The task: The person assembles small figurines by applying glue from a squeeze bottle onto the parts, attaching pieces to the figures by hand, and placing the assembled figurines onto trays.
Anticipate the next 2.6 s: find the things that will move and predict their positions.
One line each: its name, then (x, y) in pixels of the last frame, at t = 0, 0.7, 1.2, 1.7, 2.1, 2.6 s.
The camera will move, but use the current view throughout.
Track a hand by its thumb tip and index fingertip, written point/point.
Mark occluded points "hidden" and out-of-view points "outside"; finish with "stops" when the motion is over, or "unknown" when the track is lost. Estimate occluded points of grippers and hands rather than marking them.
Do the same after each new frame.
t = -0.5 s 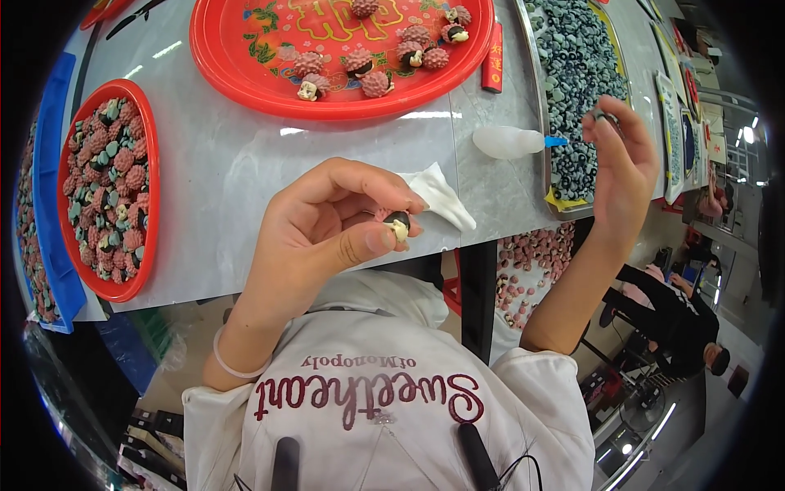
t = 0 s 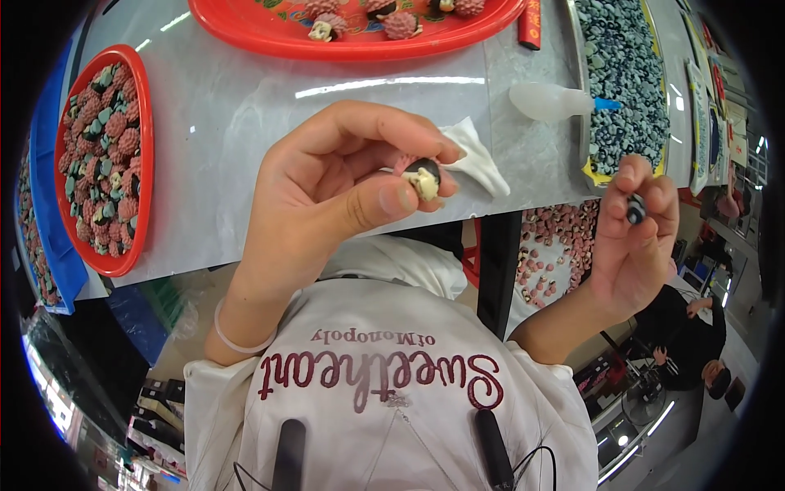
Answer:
figurine head with pink berry hat: (420, 178) (418, 184) (425, 168) (98, 164) hidden hidden
small blue-grey figurine body: (635, 209) (461, 189) (453, 173) (116, 147) hidden hidden
left hand: (418, 195)/(415, 141) (410, 195)/(413, 137) (427, 187)/(419, 141) (131, 156)/(118, 113) (95, 170)/(81, 132) (101, 201)/(89, 146)
right hand: (648, 233)/(644, 183) (450, 220)/(496, 181) (451, 178)/(481, 164) (502, 214)/(515, 149) (512, 172)/(516, 148) (531, 175)/(533, 160)

